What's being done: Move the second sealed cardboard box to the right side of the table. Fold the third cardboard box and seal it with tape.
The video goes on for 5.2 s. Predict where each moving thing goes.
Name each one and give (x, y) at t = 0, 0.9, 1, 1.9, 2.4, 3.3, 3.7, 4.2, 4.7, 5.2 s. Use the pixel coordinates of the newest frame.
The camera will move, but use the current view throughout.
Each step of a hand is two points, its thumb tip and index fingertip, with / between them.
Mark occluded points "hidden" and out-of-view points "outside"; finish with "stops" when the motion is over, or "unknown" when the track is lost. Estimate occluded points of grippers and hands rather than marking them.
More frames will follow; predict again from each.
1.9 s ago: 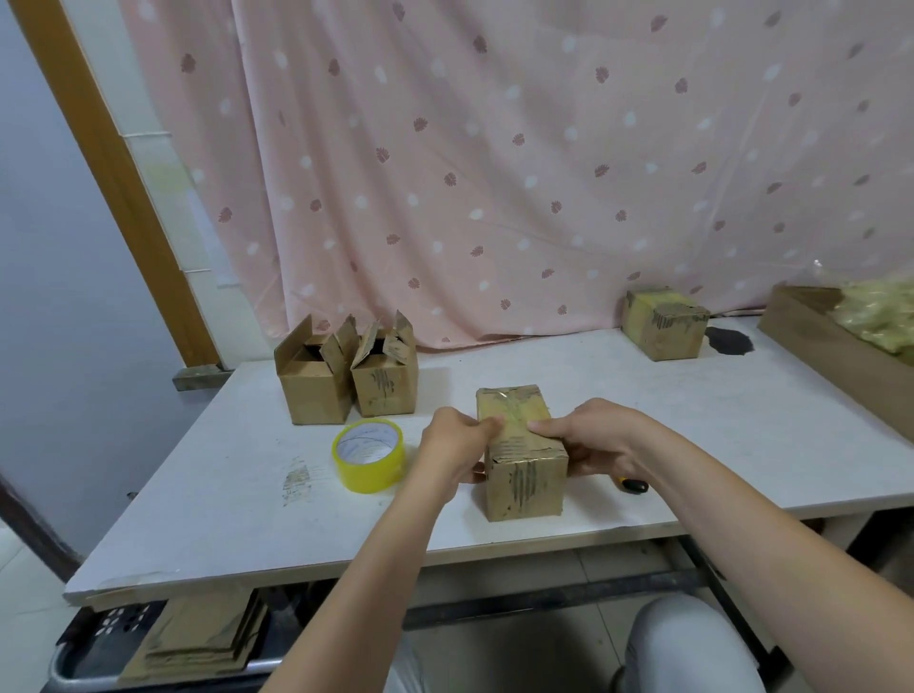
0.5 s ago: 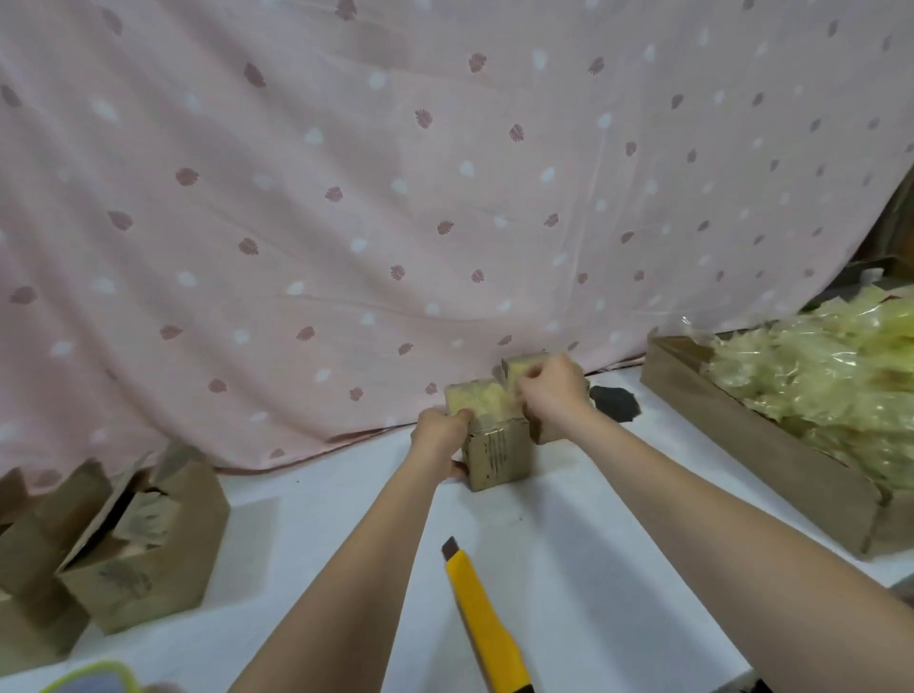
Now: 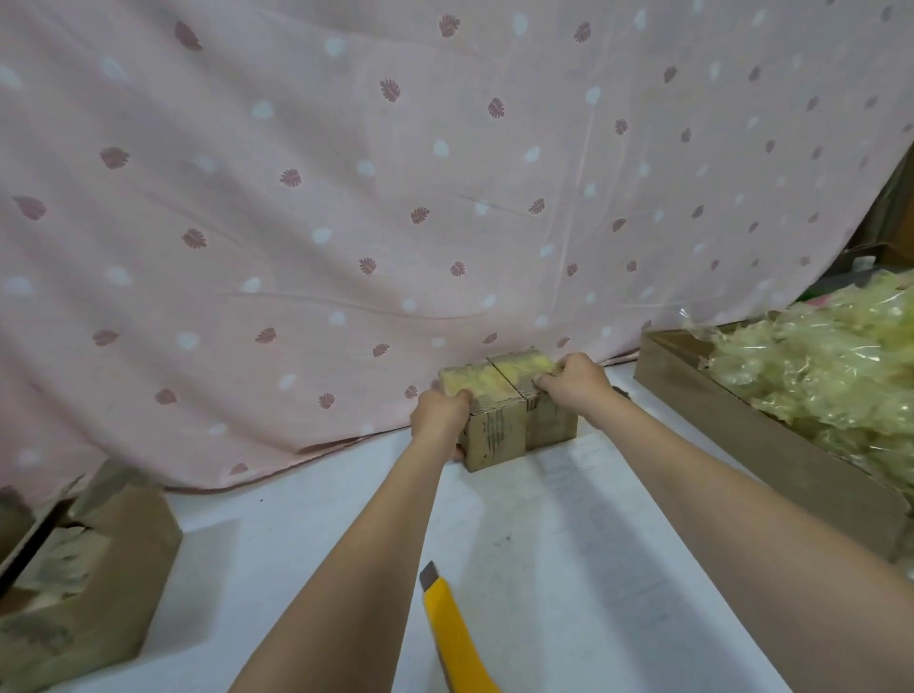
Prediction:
small cardboard box with printed flaps: (79, 586) (79, 586) (79, 586) (66, 598) (133, 619) outside outside outside outside outside
left hand: (468, 391)/(435, 395) (351, 471)/(335, 456) (304, 499)/(289, 479) outside (27, 676)/(31, 640) outside outside outside outside outside
right hand: (537, 375)/(557, 383) (408, 456)/(427, 427) (370, 486)/(393, 458) (47, 626)/(19, 633) (179, 646)/(109, 651) outside outside/(342, 589) outside outside outside

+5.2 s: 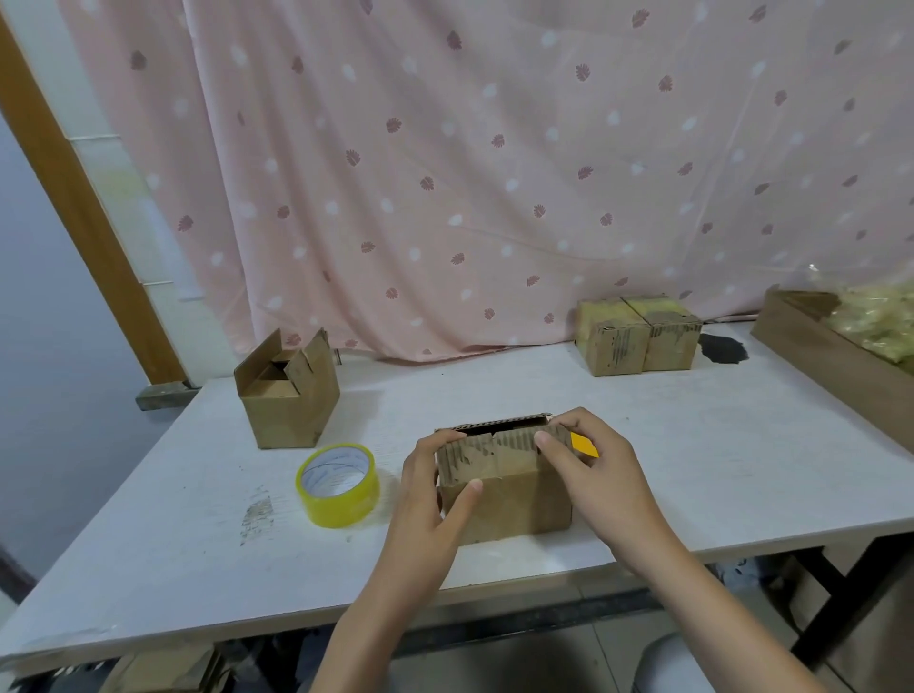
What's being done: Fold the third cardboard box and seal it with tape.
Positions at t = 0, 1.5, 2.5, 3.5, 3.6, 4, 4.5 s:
small cardboard box with printed flaps: (504, 481) (503, 485) (485, 495) (504, 492) stops
yellow tape roll: (337, 484) (337, 484) (337, 484) (365, 488) (377, 489) (389, 499) (417, 522)
left hand: (478, 481)/(459, 432) (481, 482)/(489, 464) (463, 474)/(466, 436) (343, 491)/(360, 481) (354, 494)/(372, 483) (367, 504)/(382, 493) (391, 455)/(416, 465)
right hand: (539, 431)/(544, 443) (512, 451)/(511, 418) (487, 463)/(489, 421) (424, 448)/(418, 422) (388, 470)/(399, 414) (415, 458)/(401, 458) (446, 445)/(446, 449)

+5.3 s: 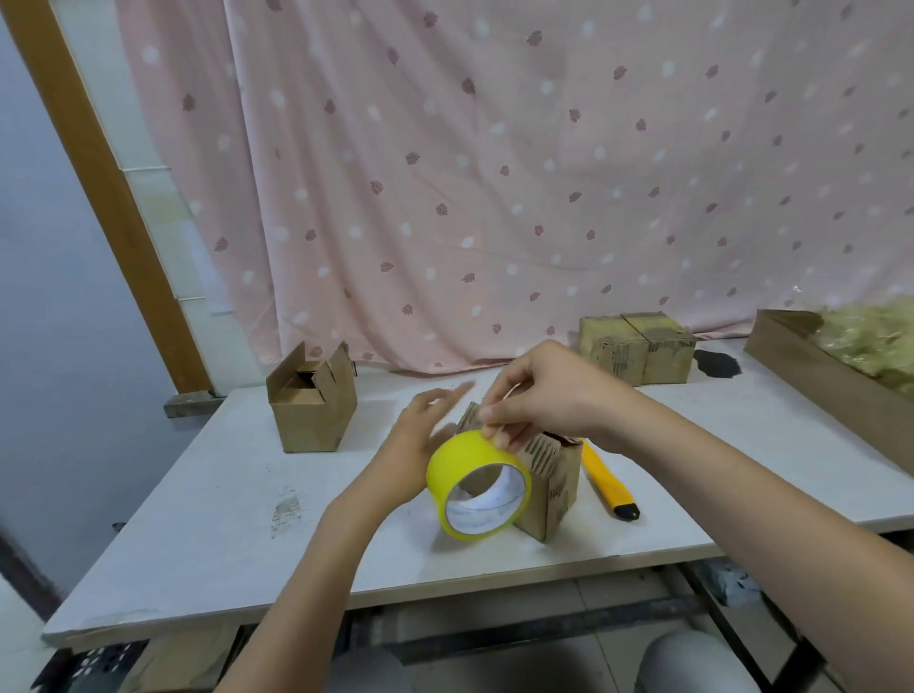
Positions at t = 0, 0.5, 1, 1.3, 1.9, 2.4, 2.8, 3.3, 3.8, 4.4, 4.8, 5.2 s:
yellow tape roll: (478, 486) (436, 437) (434, 453) (425, 476) (447, 475) (449, 493) (450, 496) (450, 496) (442, 487) (443, 477) (438, 475) (412, 495)
left hand: (454, 435)/(478, 390) (427, 407)/(432, 428) (440, 408)/(419, 440) (437, 419)/(396, 450) (452, 418)/(432, 444) (462, 444)/(439, 460) (464, 444)/(438, 460) (462, 444)/(438, 456) (461, 441)/(435, 453) (474, 431)/(441, 446) (457, 421)/(431, 453) (452, 444)/(404, 465)
right hand: (489, 415)/(492, 422) (474, 380)/(476, 383) (492, 390)/(499, 396) (513, 387)/(518, 391) (519, 383)/(527, 389) (518, 407)/(526, 408) (514, 408)/(525, 412) (529, 396)/(537, 414) (483, 430)/(492, 439) (481, 464)/(484, 413) (485, 461)/(487, 412) (484, 459)/(494, 414)

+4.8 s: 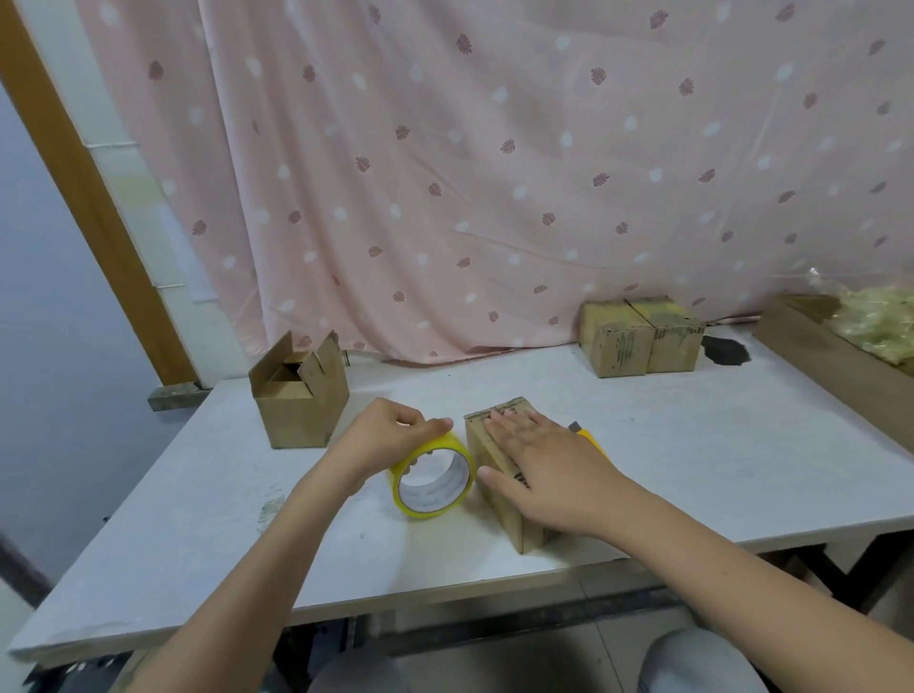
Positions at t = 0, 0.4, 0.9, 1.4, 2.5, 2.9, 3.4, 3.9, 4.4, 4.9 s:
yellow tape roll: (431, 476) (404, 497) (413, 486) stops
yellow utility knife: (588, 439) (588, 439) (588, 439) (611, 481) (473, 454) (455, 455) (467, 469) (554, 394) (580, 437) hidden
left hand: (452, 418)/(424, 452) (447, 442)/(395, 466) (459, 429)/(443, 442) (449, 433)/(448, 443) (441, 435)/(446, 446) (441, 436)/(448, 447) (441, 436)/(448, 448) (450, 436)/(446, 449) stops
right hand: (481, 462)/(484, 407) (481, 460)/(492, 409) (465, 466)/(508, 412) (580, 442)/(592, 445) (515, 433)/(496, 434) (491, 431)/(492, 430) (504, 446)/(503, 454) (574, 377)/(558, 378) (588, 444)/(597, 440) (481, 383)/(476, 366)

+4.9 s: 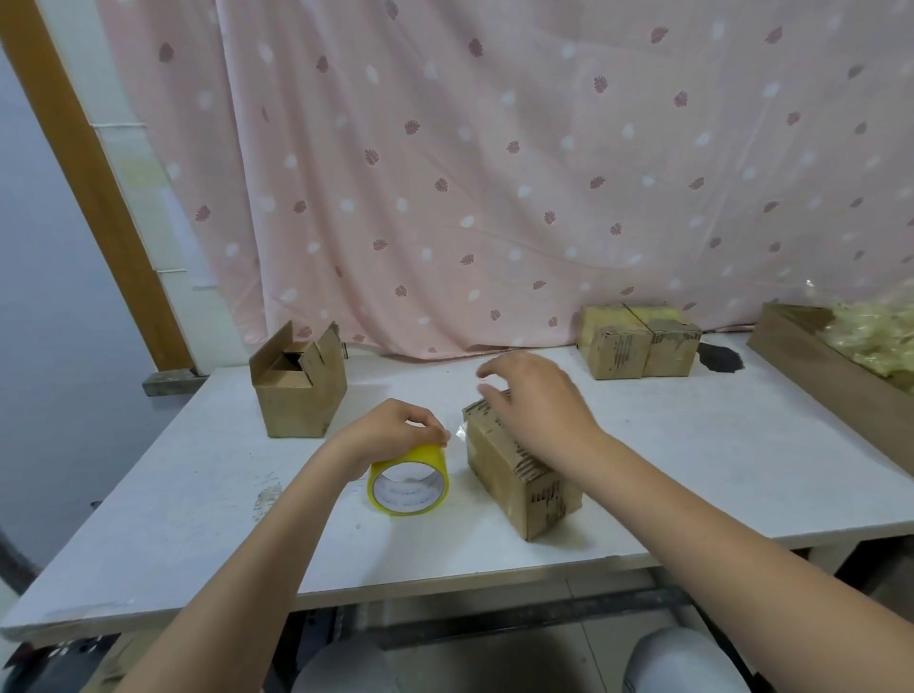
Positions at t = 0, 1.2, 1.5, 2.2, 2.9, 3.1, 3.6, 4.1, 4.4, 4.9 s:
yellow tape roll: (407, 480) (399, 486) (400, 490) (419, 472) (452, 448) (450, 459) (432, 468) (452, 462) stops
left hand: (451, 429)/(445, 443) (443, 436)/(437, 448) (445, 437)/(439, 449) (435, 399)/(440, 418) (460, 413)/(452, 417) (459, 397)/(422, 435) (454, 408)/(395, 427) (460, 409)/(413, 447) (468, 402)/(420, 439) (464, 404)/(422, 441)
right hand: (483, 378)/(478, 362) (486, 416)/(513, 392) (491, 426)/(515, 388) (457, 394)/(457, 406) (489, 397)/(496, 403) (496, 390)/(501, 395) (512, 383)/(516, 387) (519, 381)/(529, 384) (531, 369)/(531, 365) (513, 386)/(542, 375)

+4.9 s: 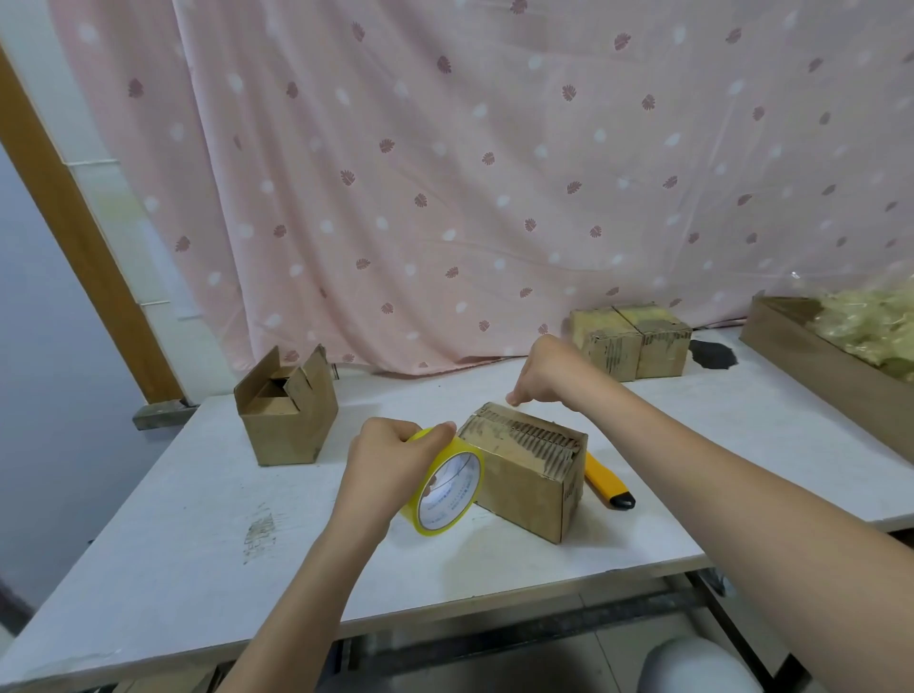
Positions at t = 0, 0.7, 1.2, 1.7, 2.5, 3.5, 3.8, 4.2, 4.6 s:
small cardboard box with printed flaps: (526, 470) (526, 470) (525, 475) (523, 480) (513, 480) (520, 483) (521, 483) (515, 490) (510, 481)
yellow tape roll: (444, 483) (450, 483) (455, 497) (457, 499) (452, 504) (449, 517) (442, 512) (423, 493) (403, 490)
left hand: (450, 423)/(411, 464) (457, 423)/(419, 454) (464, 443)/(435, 469) (462, 447)/(435, 469) (450, 454)/(416, 483) (468, 466)/(431, 484) (452, 463)/(398, 489) (437, 450)/(388, 470) (424, 432)/(383, 460)
right hand: (502, 399)/(531, 387) (508, 406)/(526, 397) (516, 418)/(520, 427) (483, 436)/(504, 452) (494, 452)/(468, 425) (468, 452)/(502, 438) (470, 452)/(506, 412) (465, 444)/(513, 425) (482, 422)/(522, 429)

